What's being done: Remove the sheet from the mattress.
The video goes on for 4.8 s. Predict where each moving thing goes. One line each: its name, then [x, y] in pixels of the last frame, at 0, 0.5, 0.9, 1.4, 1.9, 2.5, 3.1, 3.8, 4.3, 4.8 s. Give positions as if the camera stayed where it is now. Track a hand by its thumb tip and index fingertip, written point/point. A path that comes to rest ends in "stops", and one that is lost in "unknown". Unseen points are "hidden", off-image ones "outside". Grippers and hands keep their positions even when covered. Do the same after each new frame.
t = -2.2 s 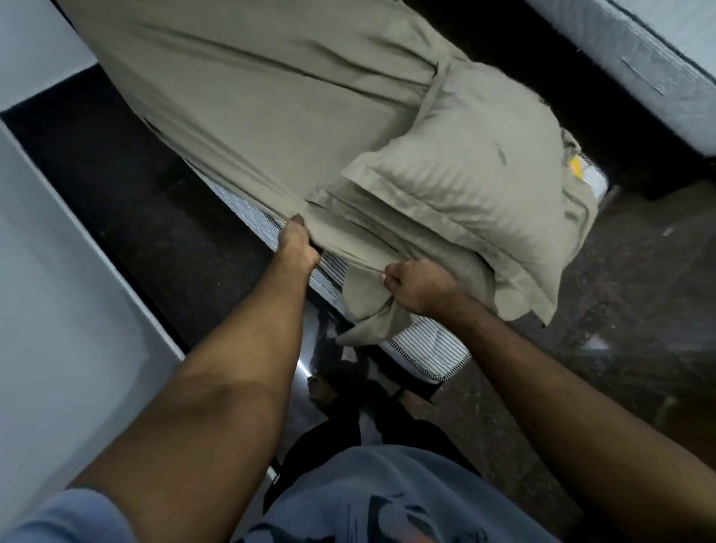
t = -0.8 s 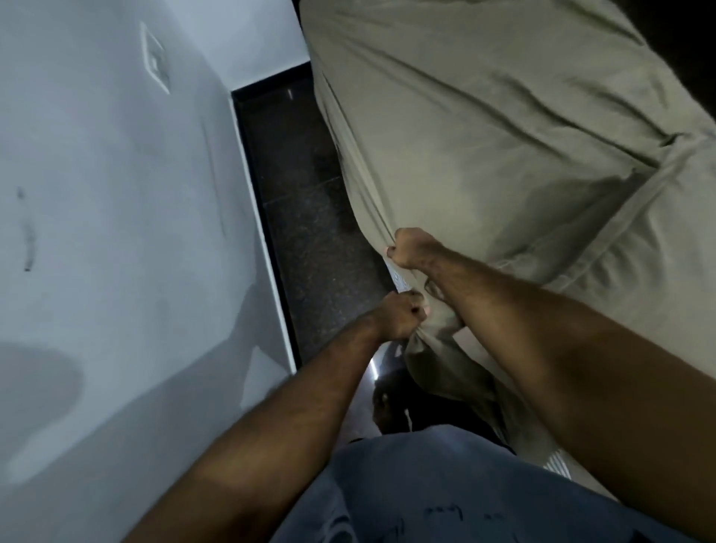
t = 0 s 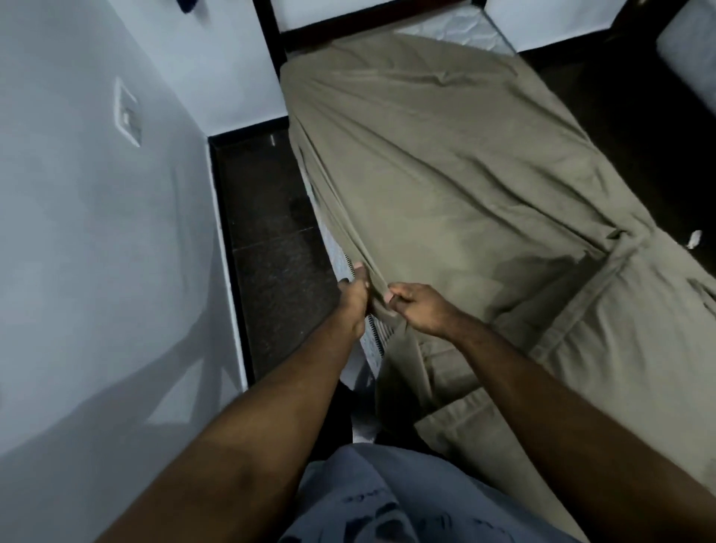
olive-beige bed sheet: [470, 202] [414, 163] [380, 150] [380, 134] [415, 102] [390, 87] [354, 47] [353, 30] [370, 28] [370, 12]
left hand: [361, 263]/[366, 280] [351, 233]/[350, 233] [331, 252]/[331, 239] [300, 235]/[304, 229] [311, 115]/[324, 130] [295, 104]/[307, 113] [288, 104]/[289, 119] [277, 41]/[284, 56] [276, 30]/[283, 32] [290, 7]/[296, 22]
right hand: [389, 299]/[390, 306] [358, 223]/[348, 229] [282, 216]/[308, 200] [297, 178]/[302, 182] [330, 155]/[333, 157] [299, 88]/[300, 91] [277, 79]/[282, 89] [279, 53]/[275, 45] outside/[291, 4] [288, 8]/[293, 17]

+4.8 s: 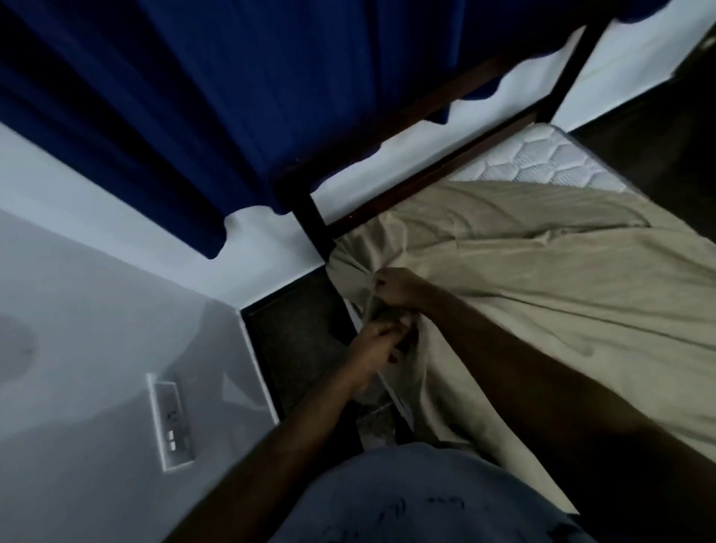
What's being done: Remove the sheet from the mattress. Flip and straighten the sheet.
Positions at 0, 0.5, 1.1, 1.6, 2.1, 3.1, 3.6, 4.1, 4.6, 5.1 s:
olive-beige bed sheet: [537, 313] [591, 314] [552, 383] [566, 405] [621, 440] [572, 403] [578, 410] [574, 420] [547, 377] [484, 341]
left hand: [406, 322]/[413, 331] [374, 243]/[420, 284] [469, 209]/[500, 212] [483, 234]/[480, 234] [614, 265]/[638, 261] [607, 170]/[638, 135] [609, 167]/[664, 155] [612, 120]/[654, 181] [545, 175]/[578, 129] [515, 90]/[488, 72]
right hand: [381, 287]/[382, 283] [415, 289]/[422, 309] [505, 232]/[548, 159] [487, 247]/[482, 233] [666, 256]/[679, 226] [612, 228]/[628, 174] [593, 196]/[640, 193] [616, 222]/[611, 159] [625, 143]/[634, 125] [551, 127]/[567, 93]

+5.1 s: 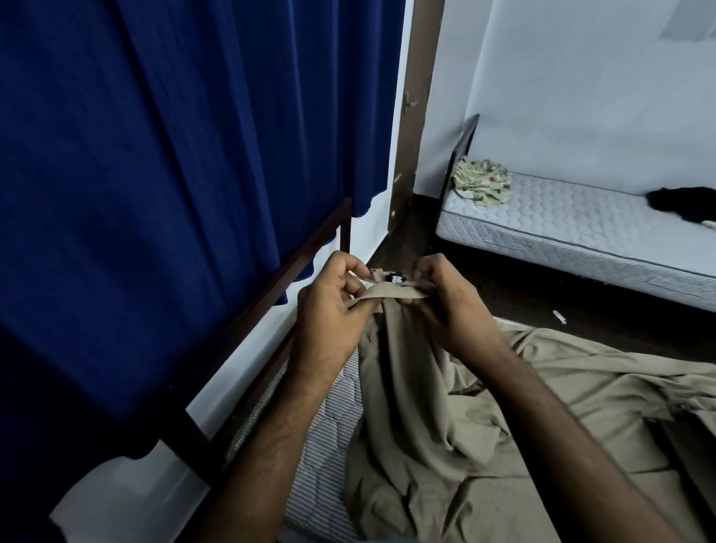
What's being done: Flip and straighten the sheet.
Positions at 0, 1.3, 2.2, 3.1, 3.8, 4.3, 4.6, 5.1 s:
olive-beige bed sheet: [459, 425] [582, 440] [607, 422] [568, 395] [548, 386] [554, 372] [552, 364] [555, 355]
left hand: [386, 283]/[368, 279] [509, 351]/[505, 357] [526, 290]/[533, 283] [488, 235]/[491, 253] [492, 230]/[497, 255] [536, 279]/[510, 281] [488, 210]/[483, 239] [522, 250]/[500, 266]
right hand: [408, 293]/[409, 279] [562, 253]/[568, 276] [578, 281]/[557, 286] [522, 294]/[503, 313] [483, 279]/[483, 296] [506, 227]/[509, 243] [494, 280]/[497, 298] [513, 243]/[518, 257]

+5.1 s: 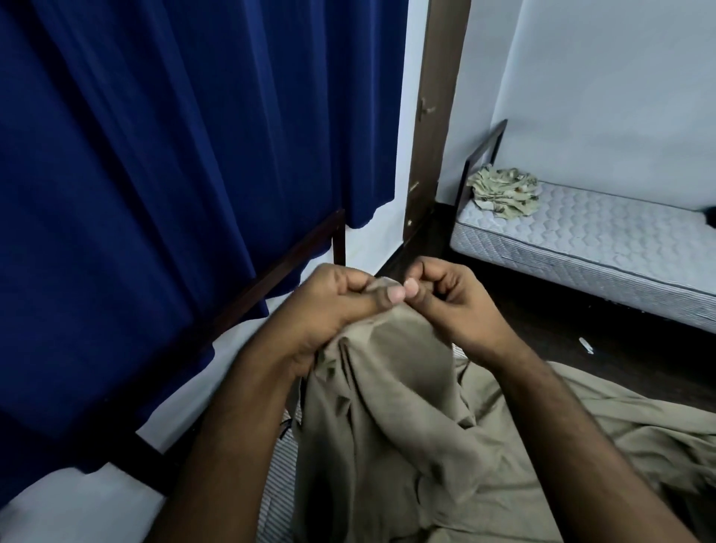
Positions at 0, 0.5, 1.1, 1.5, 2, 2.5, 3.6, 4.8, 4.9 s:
olive-beige bed sheet: [431, 431] [419, 432] [429, 436] [427, 444] [426, 440] [430, 451] [428, 457] [424, 442] [424, 437]
left hand: [406, 294]/[392, 309] [405, 296]/[348, 311] [370, 239]/[378, 287] [389, 246]/[385, 281] [398, 253]/[372, 296] [452, 326]/[409, 285] [444, 319]/[402, 295] [358, 247]/[328, 296] [355, 248]/[308, 289]
right hand: [402, 283]/[409, 300] [409, 269]/[418, 292] [395, 306]/[400, 313] [406, 284]/[416, 308] [399, 291]/[399, 310] [402, 269]/[420, 302] [397, 258]/[414, 298] [457, 281]/[471, 277] [493, 262]/[504, 262]

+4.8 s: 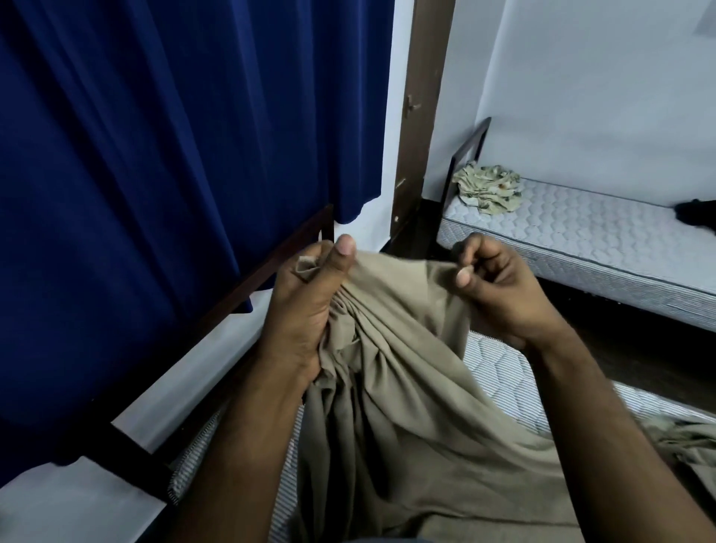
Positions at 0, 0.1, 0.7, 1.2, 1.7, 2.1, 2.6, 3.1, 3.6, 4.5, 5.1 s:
olive-beige bed sheet: [425, 425] [425, 420] [413, 418] [431, 441] [409, 437] [418, 436] [411, 439] [424, 417] [422, 403] [420, 409] [419, 413]
left hand: [360, 237]/[328, 287] [356, 238]/[309, 280] [353, 258]/[331, 260] [424, 305]/[407, 284] [341, 252]/[330, 288] [387, 263]/[385, 292] [344, 217]/[354, 245] [402, 275]/[408, 264] [341, 244]/[362, 236] unknown
right hand: [454, 270]/[467, 267] [488, 251]/[498, 252] [440, 250]/[445, 261] [379, 296]/[374, 287] [392, 311]/[386, 298] [406, 261]/[417, 277] [373, 285]/[367, 259] [423, 250]/[410, 240] [457, 233]/[441, 225] [384, 347]/[350, 307] [401, 282]/[374, 279]

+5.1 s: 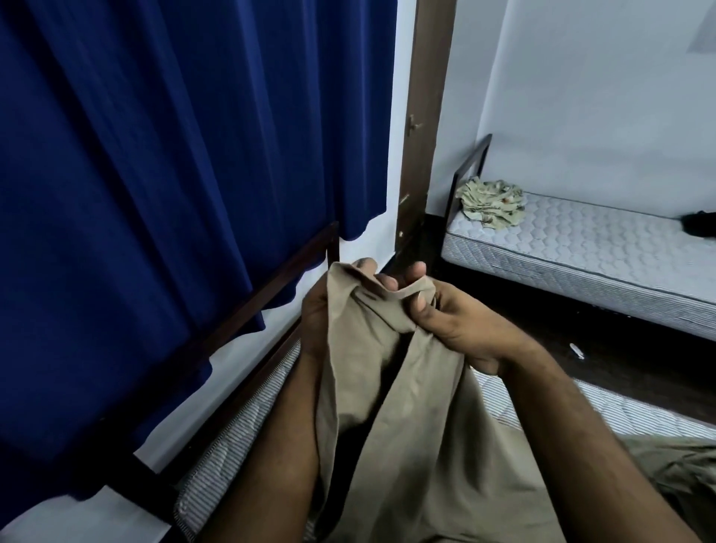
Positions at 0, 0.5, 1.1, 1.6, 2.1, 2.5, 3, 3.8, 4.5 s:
olive-beige bed sheet: [425, 431] [422, 434] [419, 448] [432, 444] [430, 449] [427, 450] [449, 464] [448, 447] [449, 454]
right hand: [405, 300]/[379, 297] [407, 267]/[403, 251] [380, 302]/[380, 261] [426, 271]/[423, 248] [385, 306]/[411, 305] [357, 321]/[370, 319] [403, 254]/[404, 279] [415, 283]/[411, 293] [391, 316]/[388, 325]

